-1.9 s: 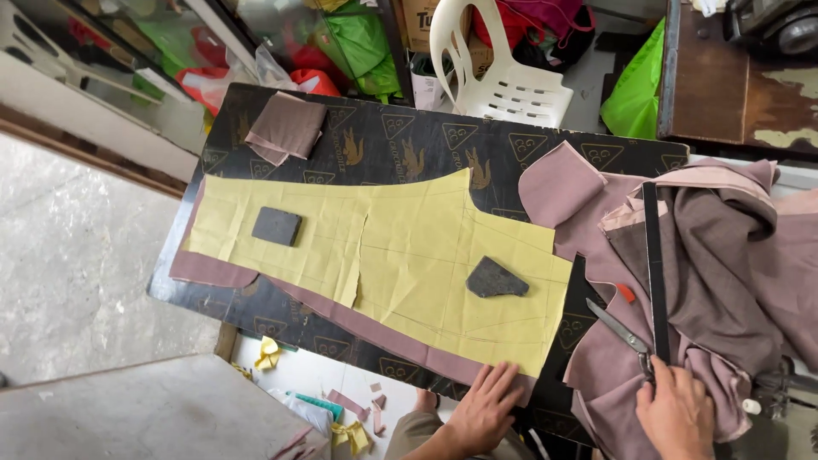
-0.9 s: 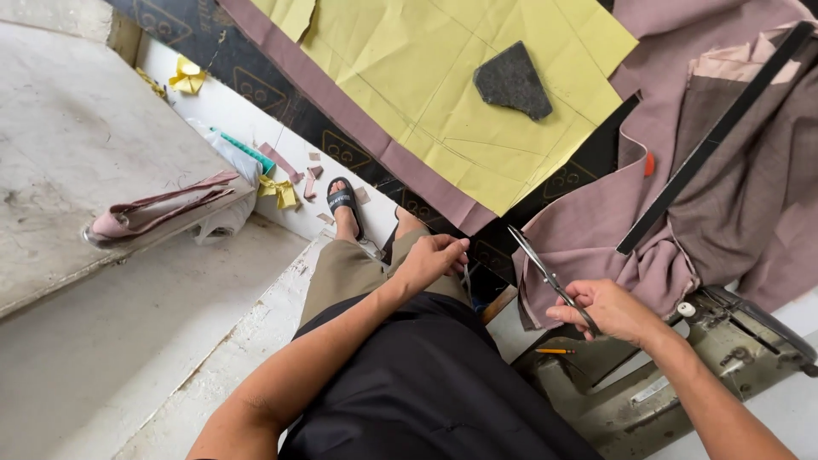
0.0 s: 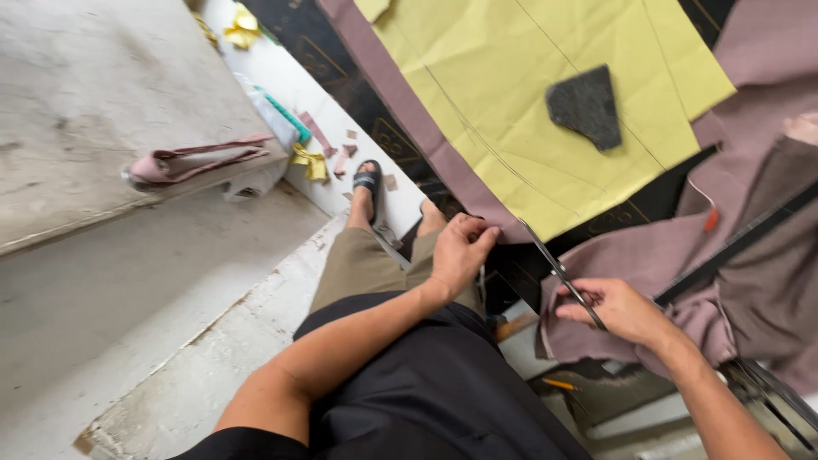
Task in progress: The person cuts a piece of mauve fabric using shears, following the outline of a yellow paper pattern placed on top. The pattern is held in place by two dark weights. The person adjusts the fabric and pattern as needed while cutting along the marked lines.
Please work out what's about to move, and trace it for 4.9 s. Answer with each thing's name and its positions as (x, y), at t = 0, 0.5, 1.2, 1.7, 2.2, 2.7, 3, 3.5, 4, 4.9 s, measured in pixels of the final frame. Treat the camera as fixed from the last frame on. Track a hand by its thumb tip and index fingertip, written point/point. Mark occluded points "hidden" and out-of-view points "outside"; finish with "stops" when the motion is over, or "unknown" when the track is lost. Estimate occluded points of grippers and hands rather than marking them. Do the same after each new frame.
metal shears with dark handles: (560, 271) (561, 273) (565, 266) (560, 261) (548, 252) (542, 248) (533, 238) (526, 229) (512, 211) (483, 186)
long mauve fabric strip: (426, 134) (396, 90) (447, 155) (454, 163) (448, 156) (441, 147) (441, 146) (440, 143) (435, 135) (423, 122)
left hand: (495, 231)/(490, 229) (500, 207)/(489, 225) (521, 241)/(515, 248) (517, 243)/(515, 248) (517, 244)/(516, 247) (518, 250)/(517, 252) (517, 247)/(516, 250) (515, 248)/(513, 251) (511, 250)/(508, 254) (521, 244)/(519, 252)
right hand: (558, 314)/(555, 295) (563, 313)/(552, 296) (556, 308)/(561, 292) (557, 307)/(565, 291) (541, 298)/(549, 280) (537, 295)/(548, 279) (522, 283)/(531, 264) (519, 266)/(537, 262) (498, 251)/(521, 246) (468, 224)/(481, 217)

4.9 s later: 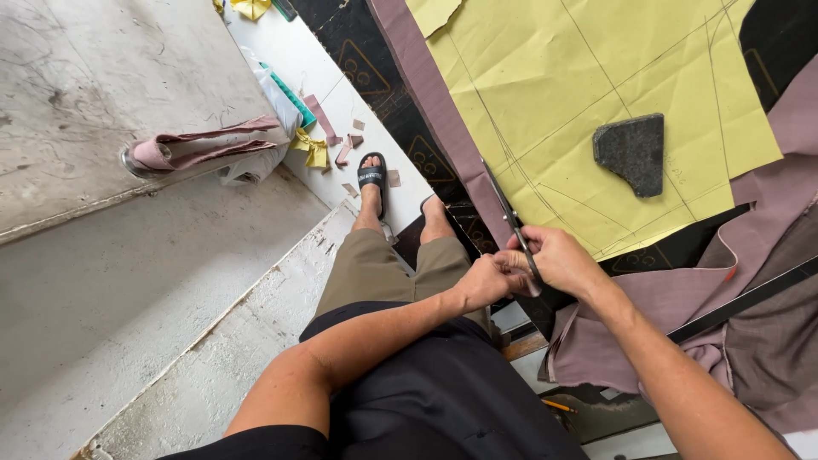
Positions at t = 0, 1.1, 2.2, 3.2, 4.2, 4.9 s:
metal shears with dark handles: (513, 221) (495, 185) (472, 148) (448, 96) (426, 58) (432, 54)
long mauve fabric strip: (458, 147) (443, 120) (427, 91) (421, 76) (383, 11) outside
left hand: (540, 279)/(536, 286) (454, 176)/(446, 168) (438, 129)/(435, 140) (435, 129)/(434, 138) outside outside
right hand: (494, 259)/(506, 251) (479, 226)/(494, 223) (452, 189)/(471, 189) (425, 141)/(444, 136) (406, 98)/(424, 104) (418, 99)/(427, 89)

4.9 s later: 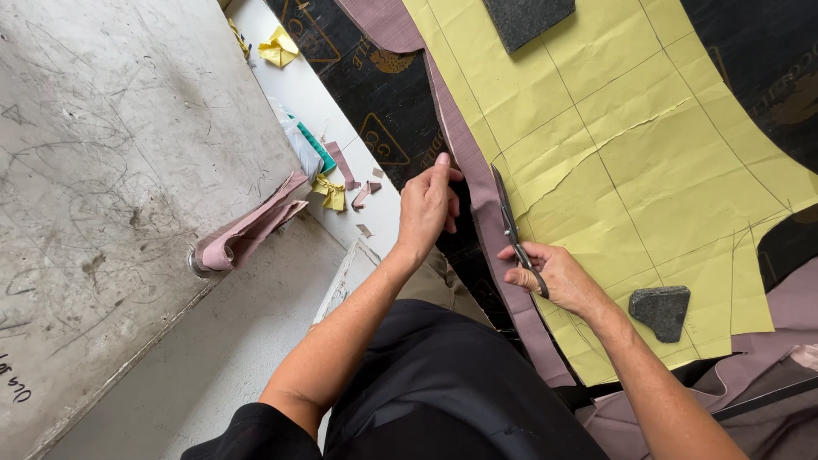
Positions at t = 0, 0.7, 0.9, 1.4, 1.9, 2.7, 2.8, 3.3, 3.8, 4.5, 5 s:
metal shears with dark handles: (513, 231) (513, 230) (513, 230) (516, 234) (512, 227) (497, 209) (498, 210) (487, 181) (481, 163) (466, 131) (459, 109)
long mauve fabric strip: (483, 202) (486, 205) (485, 206) (489, 209) (489, 214) (483, 219) (485, 224) (486, 217) (490, 228) (491, 233) (491, 221)
left hand: (444, 156)/(464, 179) (477, 167)/(472, 181) (474, 178)/(465, 184) (490, 171)/(477, 183) (478, 188)/(474, 198) (474, 182)/(462, 201) (468, 168)/(461, 189) (465, 176)/(463, 188) (466, 176)/(465, 188) (462, 183)/(457, 201) (461, 172)/(457, 192)
right hand: (502, 277)/(503, 255) (503, 275)/(502, 254) (501, 274)/(504, 254) (508, 279)/(507, 258) (496, 273)/(503, 254) (482, 251)/(495, 248) (480, 254)/(490, 250) (473, 224)/(484, 217) (465, 205)/(482, 205) (445, 177)/(460, 174) (439, 157)/(458, 154)

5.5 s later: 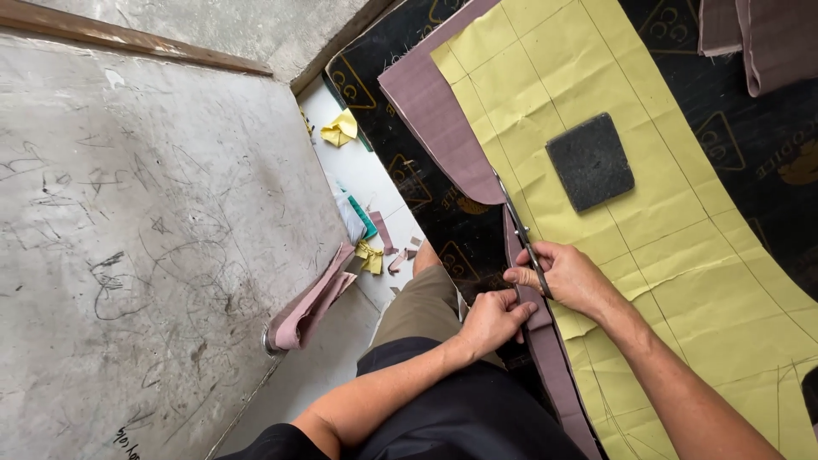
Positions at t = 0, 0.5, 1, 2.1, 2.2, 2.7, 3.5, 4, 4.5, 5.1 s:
metal shears with dark handles: (523, 233) (520, 227) (529, 231) (519, 213) (521, 213) (512, 198) (499, 162) (500, 162) (491, 127) (485, 121)
long mauve fabric strip: (539, 325) (531, 303) (537, 302) (537, 302) (537, 302) (537, 302) (537, 302) (537, 302) (537, 302) (531, 274)
left hand: (532, 308)/(524, 323) (451, 145)/(433, 115) (597, 108)/(614, 82) (466, 77)/(508, 28) (463, 76)/(507, 22) (455, 63)/(502, 10) (458, 61)/(502, 6) (459, 62)/(501, 6) (459, 54)/outside (425, 61)/(406, 68)
right hand: (506, 274)/(520, 269) (505, 267)/(514, 259) (501, 266)/(544, 268) (504, 257)/(528, 259) (504, 259)/(526, 258) (496, 237)/(520, 240) (482, 206)/(495, 201) (487, 204)/(497, 210) (476, 173)/(497, 171) (472, 169)/(490, 160)

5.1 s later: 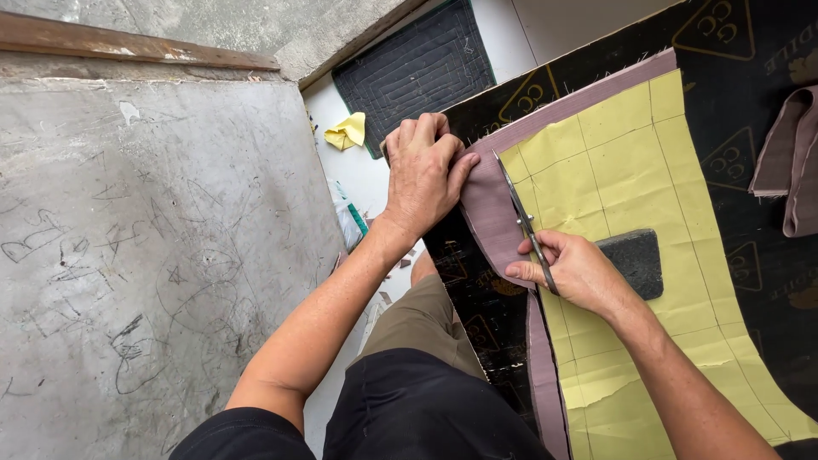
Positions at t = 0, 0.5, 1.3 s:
metal shears with dark handles: (525, 220) (524, 213) (515, 354)
long mauve fabric strip: (539, 348) (540, 357) (562, 346)
left hand: (477, 159)/(454, 160) (476, 158)/(454, 161) (453, 201)/(434, 191)
right hand: (509, 271)/(524, 257) (503, 259)/(522, 252) (494, 402)/(497, 402)

